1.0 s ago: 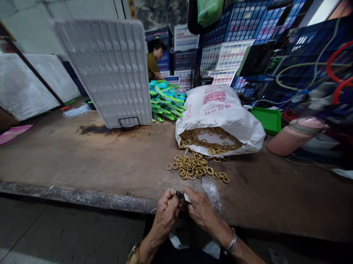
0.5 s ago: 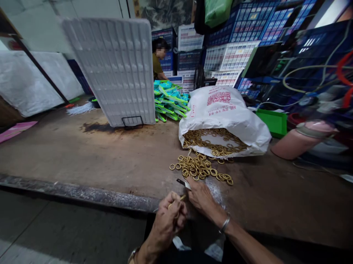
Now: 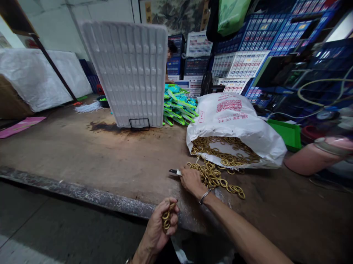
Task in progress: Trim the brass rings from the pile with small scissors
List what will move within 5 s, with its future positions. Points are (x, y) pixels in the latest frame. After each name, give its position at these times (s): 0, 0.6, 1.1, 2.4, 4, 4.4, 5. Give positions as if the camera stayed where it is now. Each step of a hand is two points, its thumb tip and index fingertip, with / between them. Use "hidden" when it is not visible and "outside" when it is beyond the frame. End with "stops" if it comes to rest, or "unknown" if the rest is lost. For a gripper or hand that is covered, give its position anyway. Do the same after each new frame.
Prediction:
small scissors with white handle: (176, 172) (177, 173) (202, 192) (201, 207) (222, 180) (222, 182) (217, 207)
small bunch of brass rings: (167, 219) (161, 206) (186, 210) (197, 208) hidden hidden hidden
left hand: (169, 202)/(174, 201) (171, 196)/(170, 200) (195, 212)/(199, 211) (199, 204)/(196, 213) unknown
right hand: (181, 174)/(181, 173) (182, 178)/(181, 176) (192, 201)/(193, 204) (211, 222)/(201, 214) (226, 184)/(227, 184) (228, 187)/(226, 186) (214, 209)/(212, 211)

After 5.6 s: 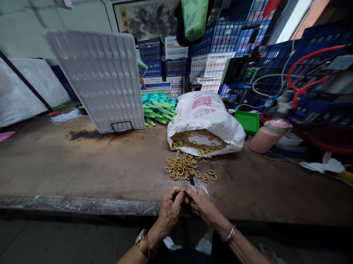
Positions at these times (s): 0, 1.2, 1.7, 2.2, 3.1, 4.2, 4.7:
small scissors with white handle: (192, 184) (184, 197) (184, 192) (168, 194) (212, 167) (192, 189) (192, 189)
small bunch of brass rings: (183, 191) (177, 195) (181, 198) (185, 204) (192, 215) hidden hidden
left hand: (184, 191)/(186, 199) (177, 192)/(177, 199) (180, 198)/(179, 209) unknown
right hand: (186, 186)/(188, 196) (191, 206)/(184, 204) (192, 201)/(187, 199) (181, 202)/(172, 194) (212, 170)/(214, 171) (185, 189)/(188, 198) (184, 192)/(187, 198)

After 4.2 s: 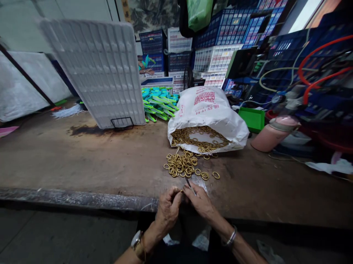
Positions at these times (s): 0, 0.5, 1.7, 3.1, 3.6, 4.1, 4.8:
small scissors with white handle: (191, 187) (191, 187) (182, 195) (186, 191) (185, 186) (186, 186) (182, 194)
brass ring: (216, 175) (216, 175) (216, 175) (178, 192) (179, 191) (179, 192) (177, 193)
left hand: (183, 194)/(184, 199) (179, 191)/(180, 201) (178, 192)/(177, 200) (178, 189)/(179, 194) (180, 193)/(180, 201) (176, 191)/(177, 200) (175, 189)/(174, 198)
right hand: (184, 187)/(187, 195) (183, 189)/(185, 195) (191, 205)/(182, 199) (187, 192)/(185, 192) (179, 189)/(181, 197) (180, 189)/(181, 195) (184, 199)/(180, 202)

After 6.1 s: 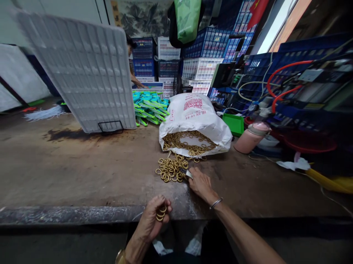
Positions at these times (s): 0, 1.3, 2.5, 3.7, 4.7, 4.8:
small scissors with white handle: (186, 173) (177, 189) (172, 200) (190, 183) (180, 189) (182, 190)
brass ring: hidden (191, 182) (191, 182) (185, 185) (172, 197) (173, 197)
right hand: (192, 178)/(191, 176) (170, 192)/(174, 205) (178, 207)/(172, 207) (187, 185)/(187, 189) (174, 193)/(173, 200) (176, 193)/(177, 201)

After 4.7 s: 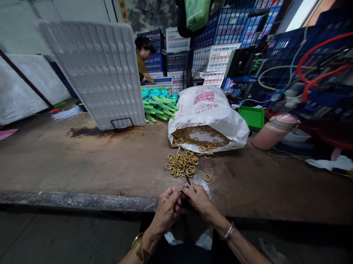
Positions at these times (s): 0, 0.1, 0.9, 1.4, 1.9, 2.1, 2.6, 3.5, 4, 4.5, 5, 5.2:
small scissors with white handle: (190, 184) (192, 185) (203, 179) (206, 175) (191, 186) (190, 186) (189, 187) (183, 193) (188, 172) (190, 176) (189, 176) (192, 179)
small bunch of brass rings: hidden hidden (175, 204) (174, 206) hidden hidden hidden hidden (169, 209) stops
brass ring: (207, 177) (207, 177) (207, 179) (206, 179) (182, 192) (181, 195) (181, 195) (178, 196) hidden hidden hidden hidden
right hand: (183, 188)/(183, 195) (186, 188)/(186, 196) (210, 185)/(205, 182) (207, 178)/(207, 178) (184, 189)/(187, 191) (182, 189)/(184, 193) (183, 189)/(184, 193) (191, 200)/(185, 196) (189, 174)/(190, 172) (195, 179)/(191, 178) (193, 179)/(190, 178) (195, 184)/(190, 182)

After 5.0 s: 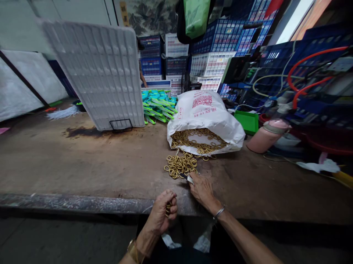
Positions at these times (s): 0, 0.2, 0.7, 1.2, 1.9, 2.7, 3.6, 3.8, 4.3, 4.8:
small scissors with white handle: (188, 178) (190, 180) (190, 194) (190, 184) (191, 187) (189, 186) (186, 183) (189, 180) (185, 189) (185, 188)
small bunch of brass rings: (168, 208) (169, 209) hidden hidden hidden (170, 205) (170, 209) (169, 209) (167, 204) (165, 199)
brass ring: hidden hidden (189, 178) (189, 178) (189, 178) (189, 178) (185, 181) (184, 182) (177, 192) (176, 194)
left hand: (174, 193)/(172, 197) (175, 191)/(174, 194) (181, 189)/(179, 195) (182, 191)/(184, 199) (178, 193)/(177, 200) (177, 196)/(177, 203) (174, 195)/(173, 199) (174, 195)/(172, 197) (177, 191)/(176, 190) (176, 191)/(175, 198)
right hand: (192, 181)/(189, 180) (194, 186)/(188, 183) (186, 193)/(184, 195) (183, 187)/(185, 195) (184, 188)/(183, 193) (195, 191)/(191, 190) (191, 184)/(189, 183) (191, 183)/(191, 181) (190, 193)/(186, 191) (179, 189)/(181, 195)

